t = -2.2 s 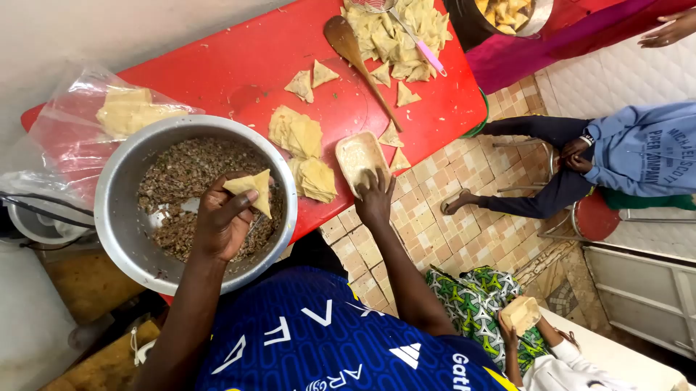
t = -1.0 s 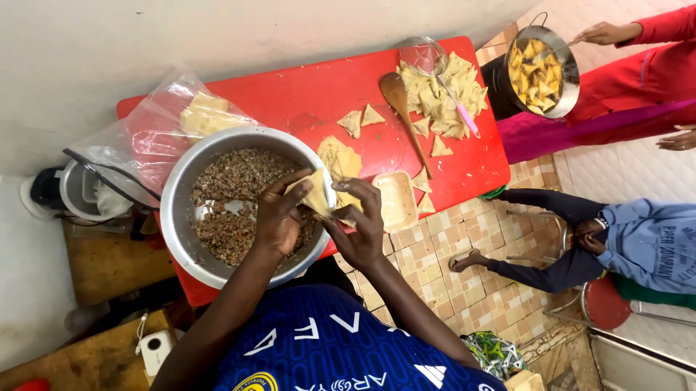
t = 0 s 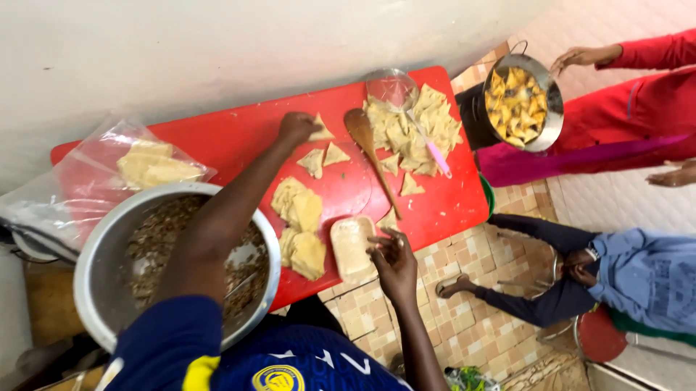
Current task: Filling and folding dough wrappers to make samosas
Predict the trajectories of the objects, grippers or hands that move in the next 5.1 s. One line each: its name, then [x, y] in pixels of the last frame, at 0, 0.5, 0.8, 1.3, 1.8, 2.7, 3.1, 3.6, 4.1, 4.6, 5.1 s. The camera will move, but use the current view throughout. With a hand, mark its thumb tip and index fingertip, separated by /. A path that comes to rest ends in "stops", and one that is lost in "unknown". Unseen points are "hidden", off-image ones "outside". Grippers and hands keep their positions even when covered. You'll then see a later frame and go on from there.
folded triangular samosa: [321, 130] [325, 114] [316, 107] [306, 110] stops
samosa dough wrapper: hidden hidden hidden hidden [299, 218] [255, 255] [223, 268] [189, 292] [142, 331] [78, 320] [90, 309]
metal filling spoon: [241, 283] [241, 283] [241, 283] [241, 283] [241, 283] [241, 283] [241, 283] [241, 283] [229, 294] [216, 306] [202, 319]
left hand: [325, 128]/[318, 120] [326, 108]/[320, 106] [316, 104]/[311, 109] [304, 93]/[295, 94] [260, 222]/[260, 222] [255, 276]/[259, 227] [217, 272]/[214, 241] [199, 285]/[182, 262] [187, 354]/[162, 277] [115, 368]/[61, 293] [99, 351]/[51, 286]
right hand: [372, 249]/[384, 229] [386, 245]/[390, 233] [382, 245]/[384, 232] [357, 239]/[368, 225] [299, 238]/[306, 215] [271, 246]/[279, 225] [218, 268]/[215, 251] [175, 287]/[165, 279] [105, 295]/[110, 291] [233, 302]/[239, 300] [221, 323]/[216, 310]

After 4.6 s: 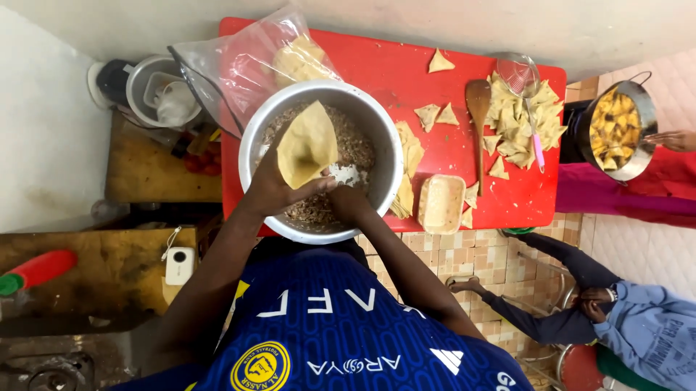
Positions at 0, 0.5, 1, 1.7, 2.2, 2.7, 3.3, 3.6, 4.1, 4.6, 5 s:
samosa dough wrapper: [306, 148] [288, 150] [310, 151] [303, 158] [306, 156] [305, 163] [336, 173] [328, 156] [334, 152] [341, 164] [356, 181]
metal filling spoon: [329, 203] [318, 207] [361, 156] [357, 159] [354, 161] [348, 188] [344, 204] stops
left hand: [318, 198]/[299, 120] [287, 186]/[264, 119] [311, 179]/[307, 124] [309, 183]/[299, 126] [308, 180]/[301, 133] [313, 179]/[308, 133] [343, 202]/[339, 162] [342, 176]/[339, 163] [347, 179]/[340, 163] [350, 185]/[355, 172] [374, 205]/[384, 189]
right hand: [333, 207]/[335, 208] [328, 218]/[322, 206] [370, 174]/[373, 169] [328, 215]/[328, 214] [364, 173]/[361, 164] [341, 208]/[346, 201] [340, 148]/[350, 128] [357, 187]/[351, 185] [362, 189]/[352, 149] [356, 190]/[347, 175] [368, 191]/[369, 176]

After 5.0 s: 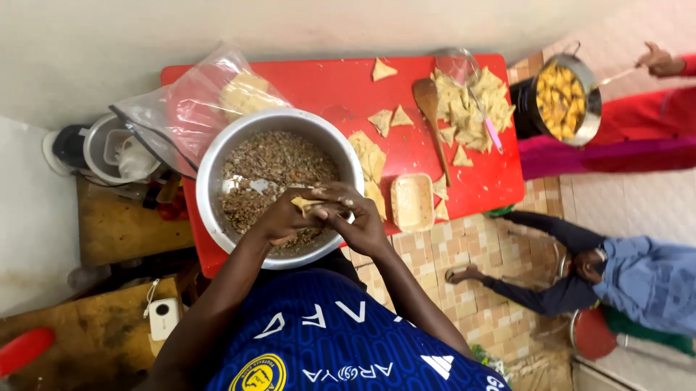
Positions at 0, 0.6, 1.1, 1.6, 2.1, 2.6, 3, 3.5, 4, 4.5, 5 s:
samosa dough wrapper: [307, 204] [362, 198] [365, 177] [361, 182] [386, 199] [344, 171] [371, 183] [398, 111] [391, 80] [384, 82] [384, 82]
left hand: [330, 223]/[337, 205] [359, 196]/[361, 185] [363, 182]/[359, 170] [361, 187]/[361, 172] [380, 213]/[381, 183] [335, 161]/[333, 154] [383, 199]/[369, 152] [402, 113]/[396, 109] [384, 79]/[380, 81] [371, 128]/[369, 127] [361, 186]/[361, 181]
right hand: [317, 212]/[316, 197] [373, 203]/[384, 190] [400, 236]/[408, 222] [392, 223]/[409, 223] [393, 218]/[411, 193] [351, 195]/[355, 196] [370, 198]/[394, 173] [450, 201]/[462, 191] [468, 204]/[472, 198] [377, 181]/[383, 166] [402, 157]/[402, 145]

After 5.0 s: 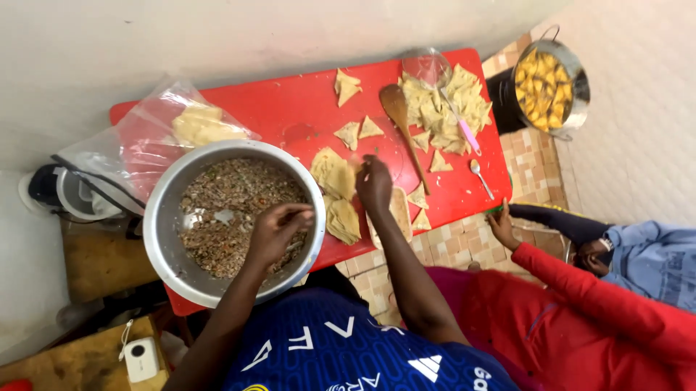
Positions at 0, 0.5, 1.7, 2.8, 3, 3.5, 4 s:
samosa dough wrapper: [343, 177] [310, 201] [220, 245] [204, 229] [216, 225] [227, 241] [233, 228]
metal filling spoon: [285, 246] [285, 246] hidden [273, 220] [262, 222] [251, 230] hidden
left hand: [309, 213]/[311, 207] [307, 216]/[305, 181] [253, 277]/[247, 238] [217, 252]/[207, 219] [238, 248]/[230, 216] [251, 268]/[246, 236] [258, 248]/[247, 235]
right hand: [365, 171]/[363, 157] [326, 193]/[329, 175] [270, 237]/[280, 234] [275, 233]/[276, 229] [261, 238]/[262, 230] [237, 231]/[236, 222] [255, 238]/[244, 239]

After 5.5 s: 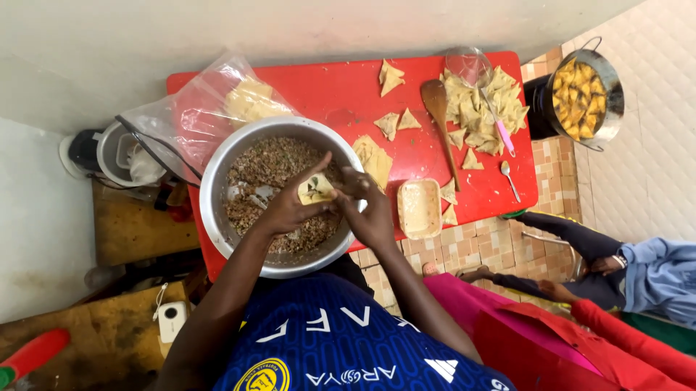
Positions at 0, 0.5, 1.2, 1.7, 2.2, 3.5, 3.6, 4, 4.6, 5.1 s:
samosa dough wrapper: [316, 190] [321, 198] [342, 188] [354, 177] [360, 178] [364, 185] [363, 186] [355, 179] [394, 176] [414, 152]
left hand: [326, 206]/[325, 154] [338, 231]/[346, 173] [341, 183]/[342, 176] [358, 178]/[357, 169] [359, 183]/[357, 170] [358, 194]/[355, 174] [357, 196]/[355, 175] [351, 175]/[348, 162] [404, 178]/[402, 164] [422, 146]/[420, 139]
right hand: [329, 191]/[336, 186] [328, 205]/[330, 190] [379, 185]/[387, 169] [404, 239]/[414, 227] [400, 222]/[418, 221] [368, 200]/[381, 183] [362, 200]/[375, 181] [355, 199]/[372, 197] [408, 196]/[427, 181] [461, 212]/[472, 198]

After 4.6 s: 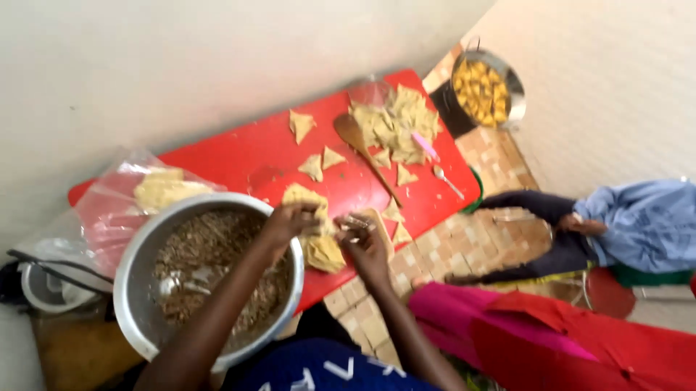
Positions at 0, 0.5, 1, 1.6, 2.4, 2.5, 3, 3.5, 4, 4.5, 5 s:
samosa dough wrapper: [315, 222] [350, 182] stops
samosa dough wrapper: hidden [328, 244] [328, 244] [319, 248] [314, 250] [314, 249] [312, 246] [312, 247] [316, 247] [316, 247] [323, 227]
left hand: [325, 221]/[322, 206] [356, 174]/[352, 167] [313, 161]/[306, 152] [261, 253]/[263, 246] [345, 298]/[339, 280] [344, 294]/[338, 277] [347, 305]/[337, 267] [338, 301]/[330, 273] stops
right hand: [336, 237]/[350, 216] [397, 233]/[404, 215] [340, 245]/[342, 230] [338, 257]/[331, 242] [325, 247]/[315, 234] [324, 247]/[318, 237] [326, 253]/[320, 244] [325, 252]/[317, 242] [327, 238]/[319, 229] [326, 239]/[319, 231] [342, 208]/[332, 199]

